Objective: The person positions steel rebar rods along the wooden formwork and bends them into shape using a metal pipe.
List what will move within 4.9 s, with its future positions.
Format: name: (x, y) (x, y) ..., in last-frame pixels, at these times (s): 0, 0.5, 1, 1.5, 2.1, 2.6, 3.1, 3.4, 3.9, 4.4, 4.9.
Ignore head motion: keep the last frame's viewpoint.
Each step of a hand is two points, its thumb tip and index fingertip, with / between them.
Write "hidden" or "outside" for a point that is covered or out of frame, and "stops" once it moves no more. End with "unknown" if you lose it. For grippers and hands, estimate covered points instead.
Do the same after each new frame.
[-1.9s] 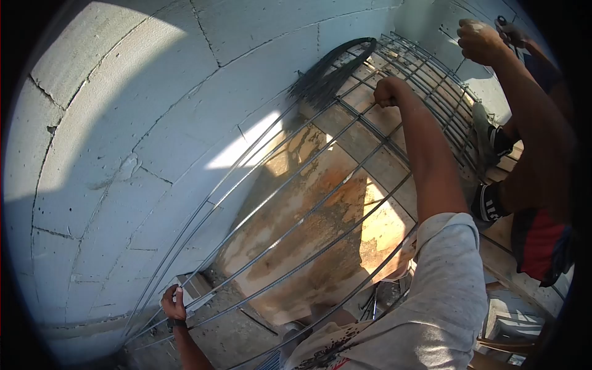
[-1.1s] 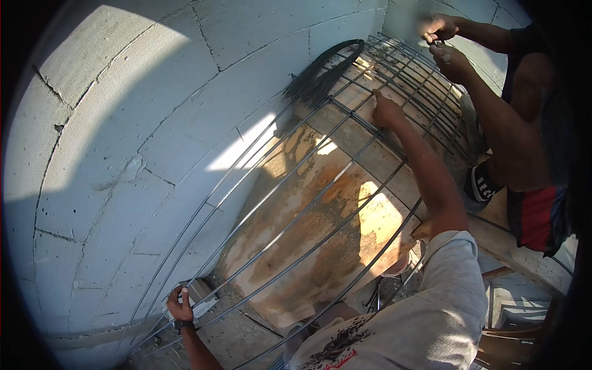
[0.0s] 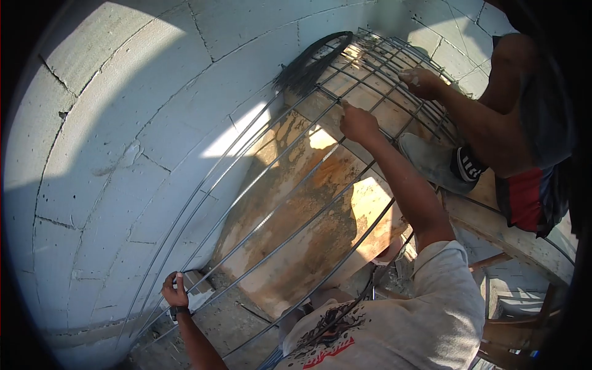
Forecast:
long steel rebar rod: (228, 209) (228, 208) (226, 212) (224, 208) (224, 210) (213, 222) (222, 213) (224, 213) (219, 218) (216, 222) (216, 223)
right hand: (345, 119)/(344, 106) (335, 123)/(340, 103) (333, 125)/(339, 100) (331, 125)/(339, 100) (342, 155)/(354, 136) (334, 145)/(356, 126) (343, 152)/(363, 132) (349, 160)/(362, 142) (373, 167)/(392, 148) (380, 171)/(396, 141) (379, 172)/(396, 143)

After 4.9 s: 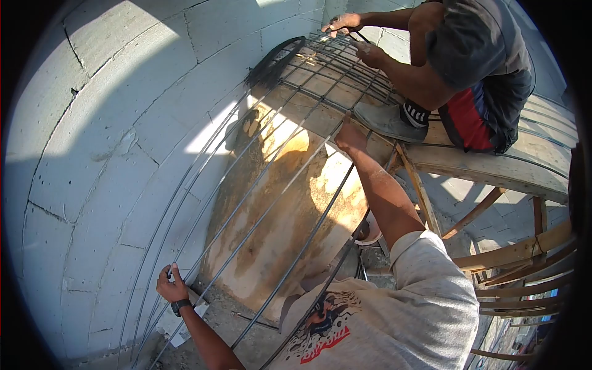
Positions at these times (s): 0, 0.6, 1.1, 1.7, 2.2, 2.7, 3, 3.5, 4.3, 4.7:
long steel rebar rod: (205, 207) (204, 205) (206, 207) (207, 208) (203, 211) (201, 207) (199, 205) (187, 200) (216, 170) (216, 170)
left hand: (174, 265)/(169, 268) (174, 267)/(170, 269) (174, 265)/(169, 267) (174, 263)/(170, 265) (175, 265)/(171, 268) (176, 264)/(172, 268) (176, 265)/(171, 269) (174, 265)/(168, 269) (274, 216)/(256, 195) (324, 118)/(315, 100)
right hand: (342, 136)/(352, 112) (339, 137)/(351, 113) (338, 136)/(350, 112) (340, 136)/(354, 112) (340, 136)/(352, 112) (341, 135)/(352, 111) (337, 134)/(345, 115) (387, 250)/(388, 245) (388, 304)/(388, 300) (385, 296)/(385, 291)

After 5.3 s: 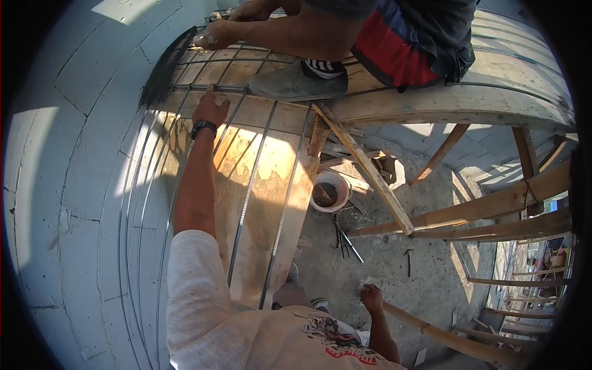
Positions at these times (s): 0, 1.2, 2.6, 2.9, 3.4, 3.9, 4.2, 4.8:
shiny metal bending pipe: (351, 245) (351, 245) (351, 245) (351, 245) (351, 245) (347, 243) (349, 264) (356, 316)
left hand: (228, 102)/(210, 84) (286, 241)/(275, 227) (294, 251)/(294, 228) (328, 294)/(323, 282) (326, 316)/(320, 312) (324, 308)/(319, 304) (323, 319)/(319, 316) (346, 328)/(346, 316)
right hand: (363, 288)/(363, 288) (358, 339)/(357, 339) (359, 318)/(357, 320) (358, 309)/(358, 311) (343, 298)/(342, 300) (354, 261)/(356, 260) (347, 276)/(347, 280) (357, 328)/(359, 326)

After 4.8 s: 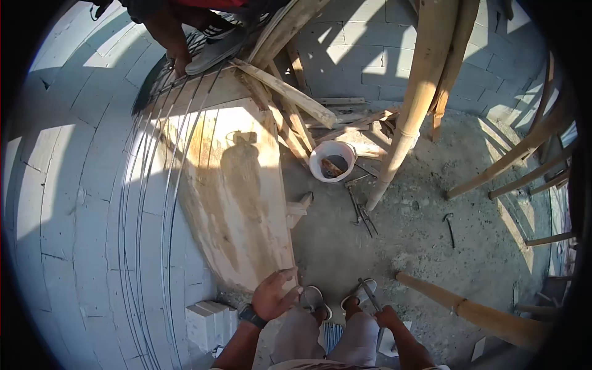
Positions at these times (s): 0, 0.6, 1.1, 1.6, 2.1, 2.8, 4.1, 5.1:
shiny metal bending pipe: (372, 298) (261, 275) (157, 148) (148, 33) (156, 39) (161, 33) (164, 36) (130, 103)
long steel rebar rod: (171, 240) (171, 240) (191, 250) (202, 228) (204, 228) (209, 225) (209, 222) (275, 205)
left hand: (299, 291)/(294, 271) (166, 275)/(145, 258) (192, 260)/(205, 261) (195, 250)/(212, 256) (196, 250)/(210, 254) (198, 250)/(217, 256) (197, 252)/(216, 257) (262, 230)/(266, 228)
right hand: (375, 313)/(380, 312) (283, 286)/(295, 281) (99, 53)/(119, 64) unknown

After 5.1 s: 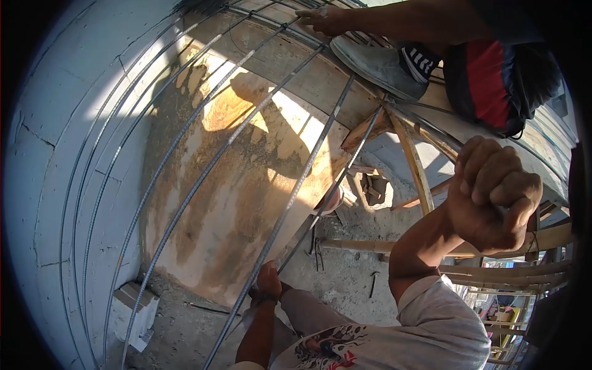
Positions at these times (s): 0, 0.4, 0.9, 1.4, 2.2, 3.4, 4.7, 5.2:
shiny metal bending pipe: (437, 137) (407, 164) (454, 160) (441, 181) (368, 157) (368, 181) hidden hidden
long steel rebar rod: (296, 246) (294, 231) (294, 240) (289, 246) (296, 229) (299, 211) (259, 266) (263, 263)
left hand: (273, 267)/(273, 263) (270, 244)/(261, 234) (275, 258)/(273, 250) (271, 260)/(273, 256) (274, 246)/(263, 240) (298, 233)/(270, 220) (294, 256)/(267, 246) (273, 257)/(265, 256)
right hand: (529, 221)/(494, 202) (441, 288)/(432, 263) (508, 243)/(482, 224) (514, 231)/(490, 212) (375, 283)/(375, 253) (351, 291)/(352, 277) (399, 291)/(381, 279) (409, 299)/(392, 285)

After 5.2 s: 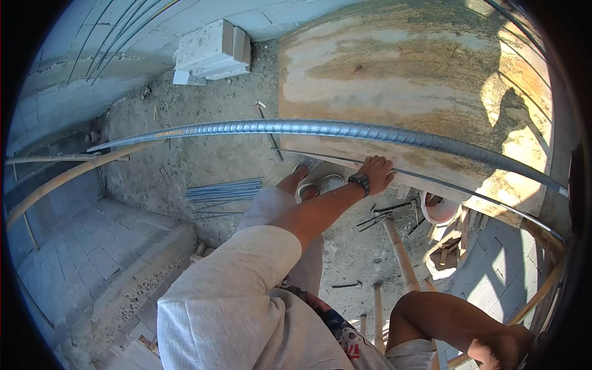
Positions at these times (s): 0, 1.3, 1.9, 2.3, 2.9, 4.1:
long steel rebar rod: (379, 167) (381, 163) (400, 168) (408, 179) (410, 171) (416, 174)
left hand: (392, 176)/(389, 167) (402, 170)/(385, 167) (403, 169)/(391, 163) (401, 173)/(391, 167) (401, 170)/(394, 169) (401, 178)/(391, 169)

